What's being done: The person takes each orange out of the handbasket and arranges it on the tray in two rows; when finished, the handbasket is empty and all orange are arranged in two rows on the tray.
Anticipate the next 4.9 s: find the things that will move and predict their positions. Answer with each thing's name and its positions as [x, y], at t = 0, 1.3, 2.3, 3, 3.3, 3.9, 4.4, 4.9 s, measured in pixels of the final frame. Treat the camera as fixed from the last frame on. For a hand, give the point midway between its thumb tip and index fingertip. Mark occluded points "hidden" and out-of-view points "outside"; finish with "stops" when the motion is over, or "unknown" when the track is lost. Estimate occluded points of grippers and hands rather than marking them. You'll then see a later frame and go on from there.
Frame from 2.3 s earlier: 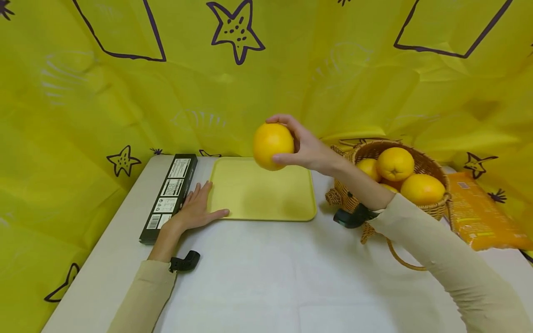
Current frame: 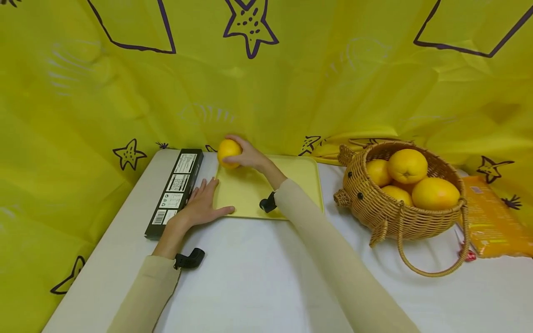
right hand: [227, 148] [228, 147] [226, 148] [296, 199] [333, 195] [349, 179] [400, 125] [423, 107]

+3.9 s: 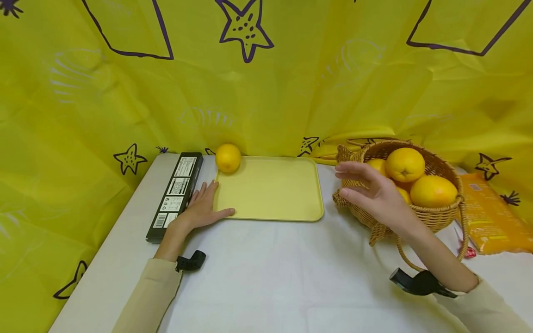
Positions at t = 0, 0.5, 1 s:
right hand: [346, 179] [395, 125] [418, 106]

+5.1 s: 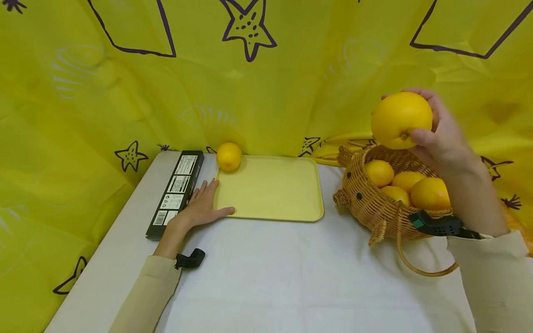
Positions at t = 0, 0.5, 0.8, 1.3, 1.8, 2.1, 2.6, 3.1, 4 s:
orange: [401, 120] [362, 132] [341, 137] [308, 154] [299, 162] [298, 161] [297, 161] [287, 163] [266, 146]
right hand: [412, 109] [368, 122] [344, 130] [309, 149] [298, 155] [300, 155] [306, 152] [289, 155] [269, 140]

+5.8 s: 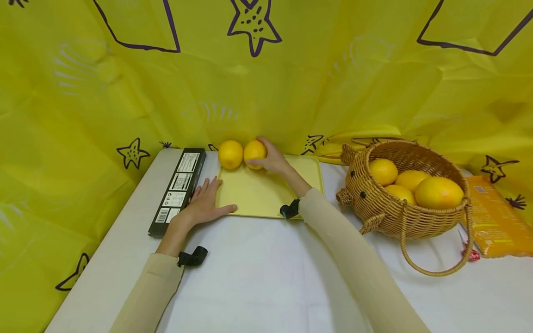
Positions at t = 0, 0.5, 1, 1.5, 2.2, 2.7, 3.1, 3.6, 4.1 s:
right hand: [256, 149] [265, 152] [324, 197] [348, 183] [368, 175] [380, 171] [381, 169] [382, 168] [391, 146]

